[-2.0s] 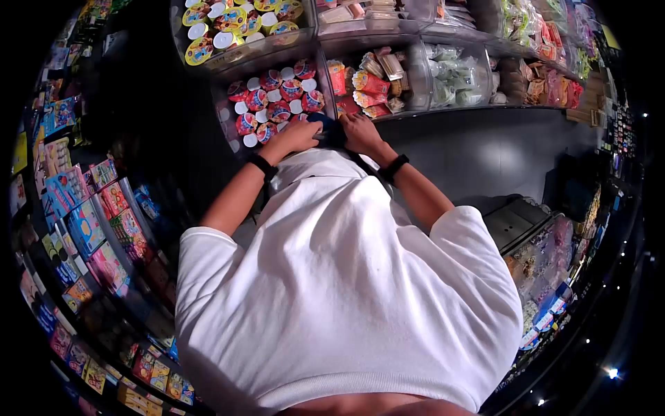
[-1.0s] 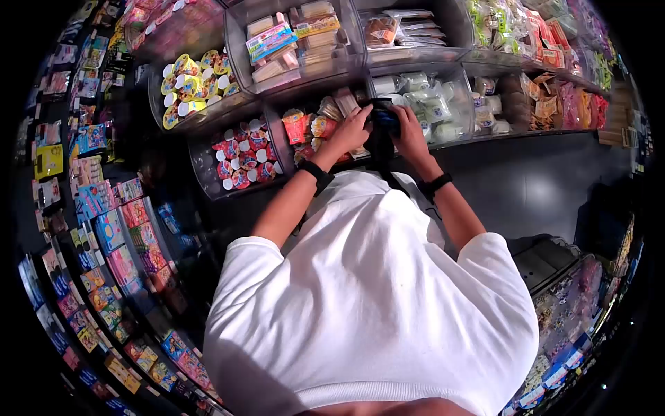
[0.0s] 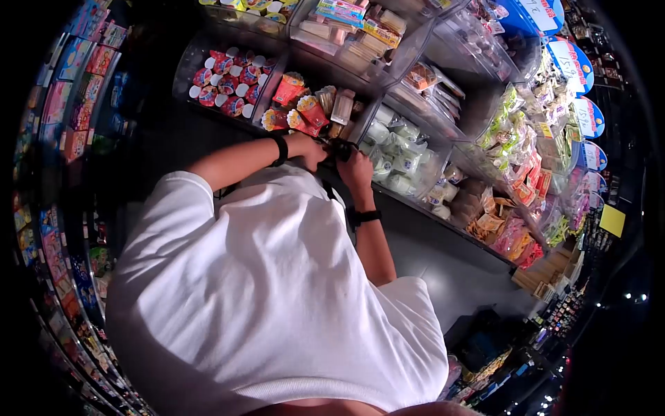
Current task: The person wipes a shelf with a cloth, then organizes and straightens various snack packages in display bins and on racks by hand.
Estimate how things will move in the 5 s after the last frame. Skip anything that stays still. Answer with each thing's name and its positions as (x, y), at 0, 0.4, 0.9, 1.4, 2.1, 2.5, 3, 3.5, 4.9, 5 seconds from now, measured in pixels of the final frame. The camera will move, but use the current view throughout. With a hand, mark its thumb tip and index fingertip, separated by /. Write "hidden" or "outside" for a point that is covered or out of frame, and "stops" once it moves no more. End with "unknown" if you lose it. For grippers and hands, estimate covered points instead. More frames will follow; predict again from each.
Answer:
dark gray and blue cloth: (339, 150) (339, 151) (341, 160) (337, 154) (345, 134) (338, 153) (358, 184) (359, 181) (444, 187) (440, 185)
wafer pack with blue and pink label: (342, 107) (342, 107) (348, 104) (312, 105) (307, 105) stops
left hand: (313, 169)/(324, 154) (344, 122)/(330, 121) (354, 115)/(342, 97) (287, 106)/(308, 101) (288, 141)/(295, 136) (338, 144)/(340, 137) (349, 174)/(344, 156) (347, 169)/(346, 166) (463, 161)/(453, 160) (462, 158)/(452, 155)
right hand: (339, 156)/(348, 147) (339, 160)/(349, 153) (339, 177)/(345, 164) (343, 164)/(349, 157) (346, 142)/(362, 146) (339, 152)/(346, 158) (366, 193)/(375, 184) (364, 189)/(367, 184) (451, 197)/(445, 201) (446, 195)/(443, 195)

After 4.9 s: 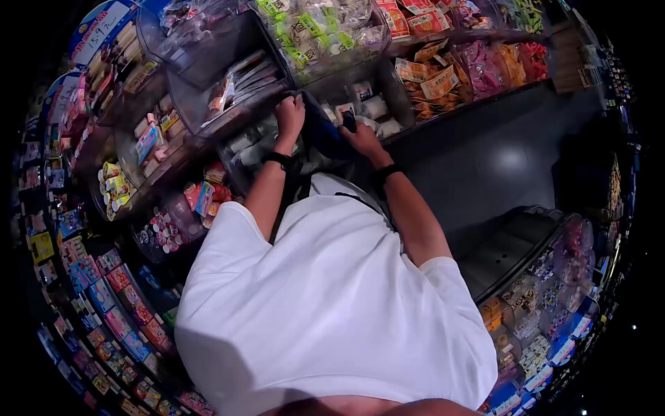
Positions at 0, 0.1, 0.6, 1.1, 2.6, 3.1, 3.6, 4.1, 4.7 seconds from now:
dark gray and blue cloth: (323, 130) (323, 130) (339, 144) (363, 111) (408, 93) (401, 132) (353, 153) (394, 138) (338, 198)
left hand: (303, 95)/(299, 105) (308, 91)/(301, 100) (321, 126)/(311, 127) (317, 93)/(310, 96) (403, 77)/(389, 88) (400, 136)/(387, 131) (352, 165)/(339, 150) (403, 146)/(400, 123) (331, 190)/(326, 191)
right hand: (338, 128)/(349, 131) (336, 131)/(343, 129) (378, 156)/(371, 142) (406, 105)/(409, 95) (413, 93)/(405, 79) (406, 141)/(401, 127) (361, 162)/(357, 154) (418, 143)/(414, 130) (337, 202)/(343, 186)

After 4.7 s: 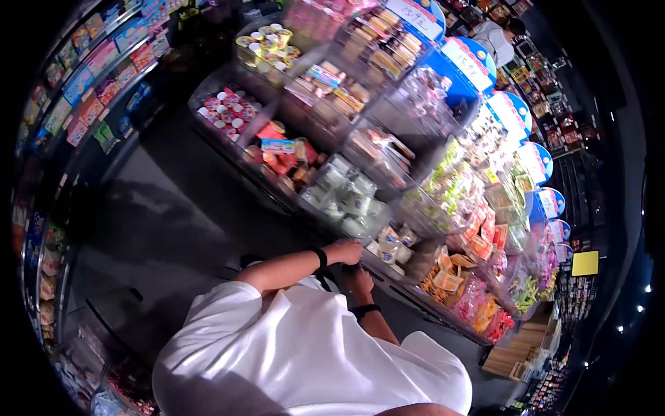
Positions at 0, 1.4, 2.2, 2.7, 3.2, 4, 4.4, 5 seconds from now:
dark gray and blue cloth: (350, 266) (219, 66) (190, 84) (246, 25) (263, 19) outside outside outside
left hand: (360, 257)/(353, 254) (198, 78)/(204, 70) (179, 81)/(187, 82) (233, 32)/(244, 26) (247, 24)/(256, 31) outside outside outside
right hand: (345, 267)/(354, 265) (215, 76)/(220, 67) (195, 88)/(204, 82) (247, 24)/(254, 19) (260, 17)/(266, 13) outside outside outside

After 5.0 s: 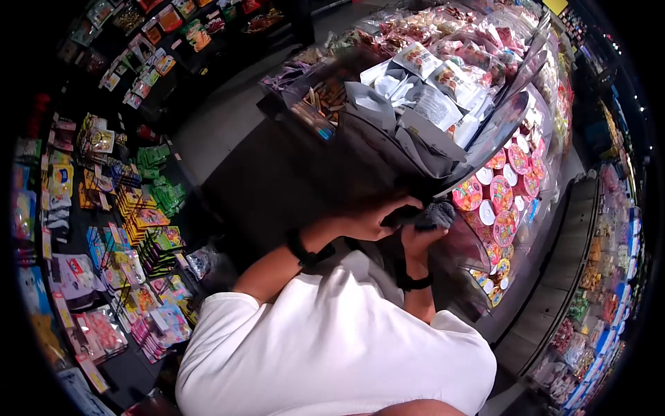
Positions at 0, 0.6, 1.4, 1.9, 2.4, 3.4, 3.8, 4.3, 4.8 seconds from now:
dark gray and blue cloth: (426, 216) (403, 221) (372, 211) (319, 139) (304, 93) (301, 100) (282, 90) (304, 102) (302, 102)
left hand: (394, 230)/(421, 206) (386, 215)/(401, 209) (370, 197)/(381, 191) (306, 135)/(321, 125) (282, 103)/(292, 85) (279, 114)/(294, 90) (256, 96)/(270, 81) (202, 25)/(215, 8) (216, 33)/(230, 20)
right hand: (411, 212)/(432, 211) (396, 230)/(402, 218) (366, 215)/(380, 202) (312, 150)/(326, 135) (301, 107)/(313, 93) (307, 108)/(320, 96) (288, 94)/(289, 78) (303, 108)/(306, 95) (308, 109)/(315, 95)

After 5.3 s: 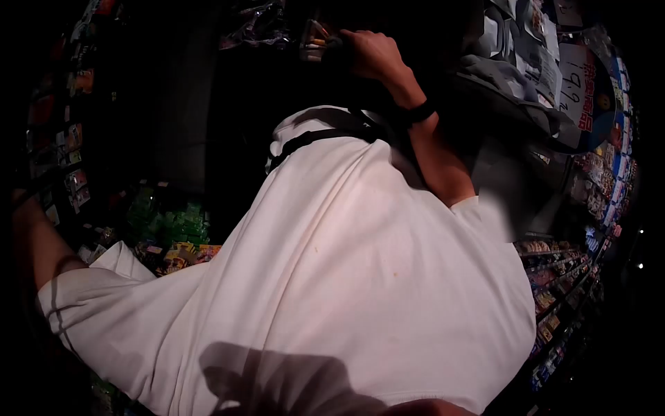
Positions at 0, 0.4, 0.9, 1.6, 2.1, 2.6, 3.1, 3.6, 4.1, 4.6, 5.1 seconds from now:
dark gray and blue cloth: (341, 50) (376, 46) (501, 166) (577, 268) (599, 325) (478, 121) (489, 127) (480, 122) (522, 170) (525, 154) (535, 158)
left hand: (361, 89)/(383, 57) (356, 32)/outside outside (617, 274)/(642, 202) unknown
right hand: (351, 57)/(345, 38) (390, 72)/(374, 42) (512, 187)/(506, 131) (547, 285)/(572, 270) (586, 318)/(596, 329) (469, 125)/(492, 121) (479, 135)/(506, 124) (471, 137)/(492, 117) (513, 170)/(534, 167) (517, 157)/(530, 153) (529, 159)/(536, 153)

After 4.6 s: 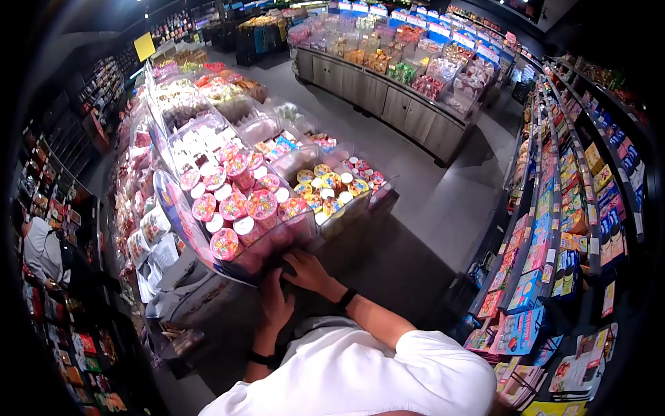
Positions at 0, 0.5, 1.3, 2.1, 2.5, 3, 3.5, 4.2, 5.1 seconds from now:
dark gray and blue cloth: (279, 266) (286, 255) (316, 233) (350, 206) (369, 192) (366, 200) (359, 196) (372, 189) (340, 176)
left hand: (290, 292)/(280, 269) (297, 290)/(292, 265) (331, 274)/(321, 244) (344, 189)/(339, 179) (347, 191)/(337, 181) (343, 197)/(339, 190) (343, 196)/(338, 189) (342, 188)/(329, 173) (365, 187)/(345, 179)
right hand: (284, 274)/(284, 256) (287, 261)/(289, 245) (318, 229)/(322, 215) (345, 206)/(345, 200) (372, 195)/(372, 186) (369, 197)/(364, 186) (357, 191)/(360, 181) (372, 190)/(374, 185) (340, 170)/(341, 158)

